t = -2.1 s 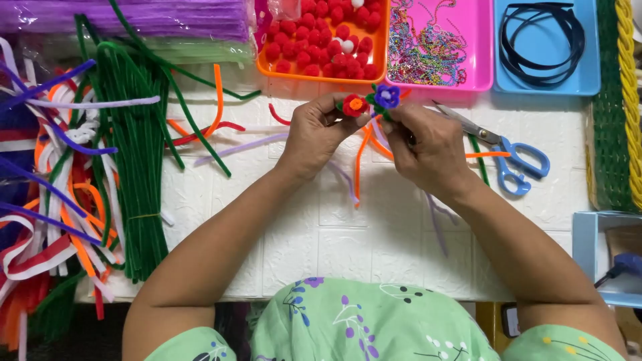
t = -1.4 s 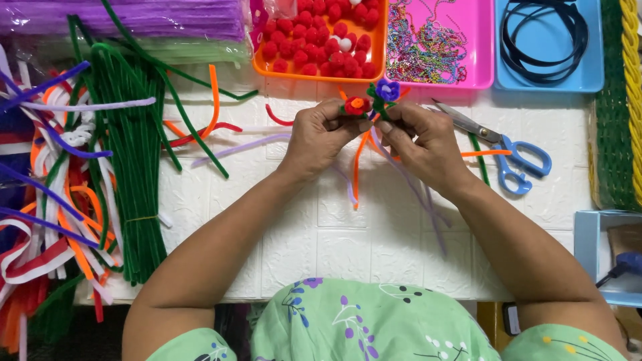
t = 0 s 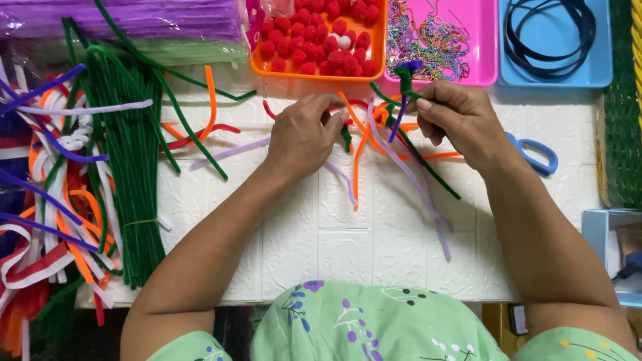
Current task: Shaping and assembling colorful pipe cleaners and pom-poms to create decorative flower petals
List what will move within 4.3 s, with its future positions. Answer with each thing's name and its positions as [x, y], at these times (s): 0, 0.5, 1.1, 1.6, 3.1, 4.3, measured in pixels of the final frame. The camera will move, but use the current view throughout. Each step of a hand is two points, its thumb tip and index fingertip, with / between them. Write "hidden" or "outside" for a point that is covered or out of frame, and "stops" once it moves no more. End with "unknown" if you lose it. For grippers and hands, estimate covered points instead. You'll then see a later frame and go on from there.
purple pipe cleaner flower: [406, 76] [420, 77] [417, 65] stops
orange pipe cleaner flower: [383, 116] [383, 116] [384, 116] [400, 109] [376, 118] [366, 112]
left hand: [343, 114]/[343, 104] [351, 113]/[358, 100] [350, 128]/[347, 108] [376, 132]/[381, 111] [381, 132]/[387, 121] [373, 128]/[372, 122]
right hand: [419, 104]/[410, 109] [438, 100]/[440, 110] [411, 131]/[421, 134] [418, 133]/[411, 143] [391, 140]/[388, 146] [387, 141]/[379, 152]

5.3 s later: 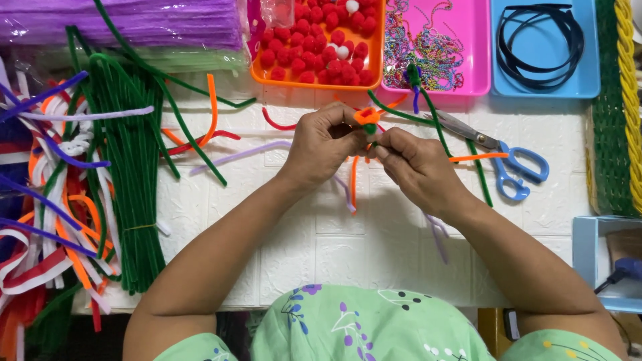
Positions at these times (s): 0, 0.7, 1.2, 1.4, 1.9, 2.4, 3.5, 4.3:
left hand: [375, 133]/[374, 126] [379, 134]/[372, 129] [374, 130]/[387, 120] [368, 128]/[377, 122] [379, 136]/[379, 131] [371, 125]/[378, 122] [374, 129]/[374, 127] [371, 132]/[369, 134]

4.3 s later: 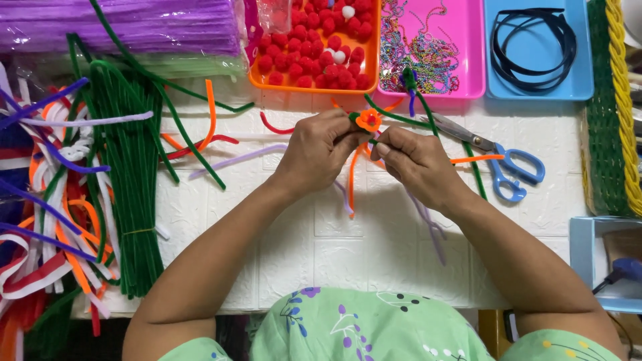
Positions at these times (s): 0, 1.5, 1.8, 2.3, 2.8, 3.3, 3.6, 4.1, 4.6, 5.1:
orange pipe cleaner flower: [368, 121] [378, 114] [378, 121] [386, 114] [376, 115] [377, 117] [375, 117] [375, 115] [364, 113] [366, 112]
left hand: [367, 135]/[365, 137] [381, 155]/[382, 129] [372, 136]/[380, 130] [376, 146]/[377, 106] [376, 134]/[373, 128] [375, 131]/[382, 135] [374, 131]/[376, 126] [372, 128]/[377, 123] [371, 133]/[367, 124] [372, 128]/[374, 124]
right hand: [382, 147]/[374, 162] [390, 143]/[379, 157] [386, 144]/[372, 159] [390, 143]/[379, 150] [385, 141]/[382, 148] [389, 129]/[383, 143] [391, 133]/[381, 145] [387, 139]/[372, 148] [380, 142]/[367, 148] [379, 140]/[371, 153]

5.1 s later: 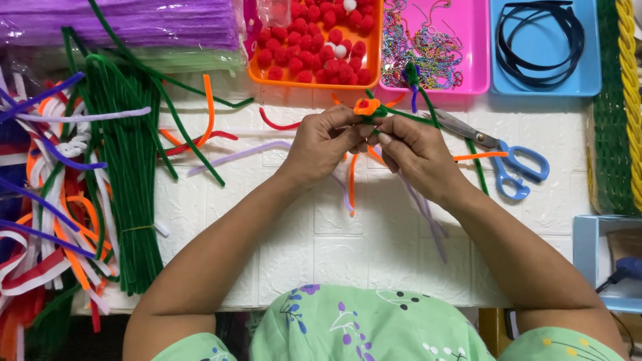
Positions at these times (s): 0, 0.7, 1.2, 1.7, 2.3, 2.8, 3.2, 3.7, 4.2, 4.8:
orange pipe cleaner flower: [367, 109] [355, 106] [358, 110] [369, 109] [370, 104] [371, 106] [375, 104] [382, 95] [389, 73] [380, 86]
left hand: [373, 125]/[376, 121] [375, 124]/[369, 123] [372, 124]/[374, 119] [379, 130]/[375, 129] [371, 120]/[377, 112] [374, 126]/[375, 122] [374, 126]/[374, 115] [382, 120]/[382, 109] [391, 100]/[388, 94] [386, 113]/[381, 107]
right hand: [380, 138]/[372, 151] [376, 142]/[366, 157] [378, 140]/[371, 155] [377, 144]/[370, 160] [378, 137]/[368, 153] [379, 143]/[371, 159] [380, 136]/[372, 153] [385, 130]/[378, 147] [392, 114]/[385, 129] [382, 130]/[378, 149]

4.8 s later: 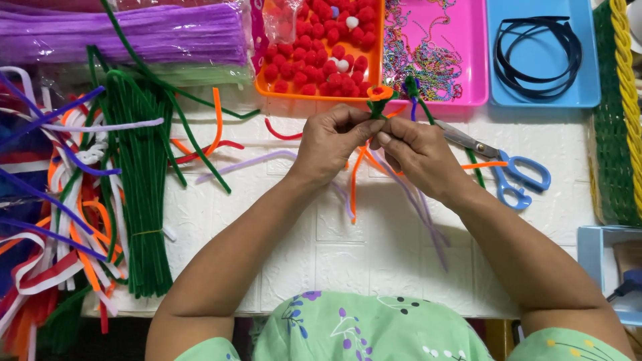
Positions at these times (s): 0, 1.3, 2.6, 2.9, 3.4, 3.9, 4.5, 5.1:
purple pipe cleaner flower: [411, 87] [411, 87] [411, 87] [411, 87] [411, 87] [411, 87] [411, 87] [369, 99]
orange pipe cleaner flower: [378, 98] [376, 108] [358, 94] [366, 99] [381, 110] [399, 90] [410, 90] [384, 106]
left hand: [384, 123]/[380, 118] [377, 123]/[378, 124] [366, 111]/[373, 113] [368, 116]/[378, 114] [381, 128]/[384, 117] [385, 127]/[387, 111] [374, 126]/[383, 119] [375, 123]/[378, 111]
right hand: [381, 140]/[378, 158] [388, 141]/[384, 145] unknown

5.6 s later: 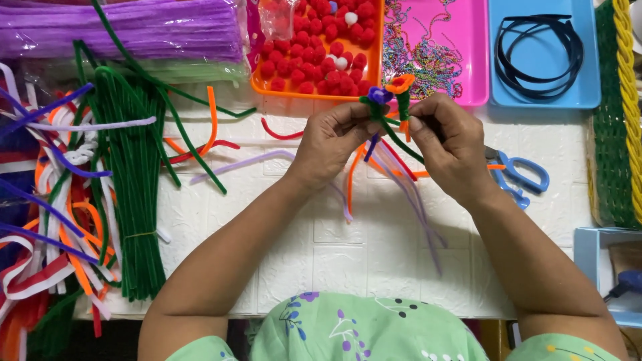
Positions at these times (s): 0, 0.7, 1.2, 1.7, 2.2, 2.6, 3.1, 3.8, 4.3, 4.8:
purple pipe cleaner flower: [377, 102] [384, 111] [385, 134] stops
red pipe cleaner flower: hidden hidden hidden [349, 121] [369, 112] [378, 115] [384, 123] [390, 121] [401, 121] [399, 124]
orange pipe cleaner flower: [401, 89] [412, 79] [409, 79] [404, 80] [390, 97] [392, 99] [387, 103] [376, 106] stops
left hand: [382, 126]/[388, 107] [384, 135]/[388, 116] [355, 142]/[341, 141] [353, 141]/[337, 146] [382, 131]/[385, 123] [385, 136]/[386, 130] [390, 140]/[389, 121] [386, 136]/[379, 124] [384, 129]/[385, 123] [380, 125]/[382, 120]
right hand: [413, 118]/[409, 118] [420, 111]/[415, 111] [415, 112]/[411, 113] [415, 111]/[413, 109] [405, 125]/[401, 127] [400, 131]/[401, 133] [397, 136]/[395, 140] [391, 133]/[393, 112] [397, 130]/[392, 124] [394, 133]/[390, 129]

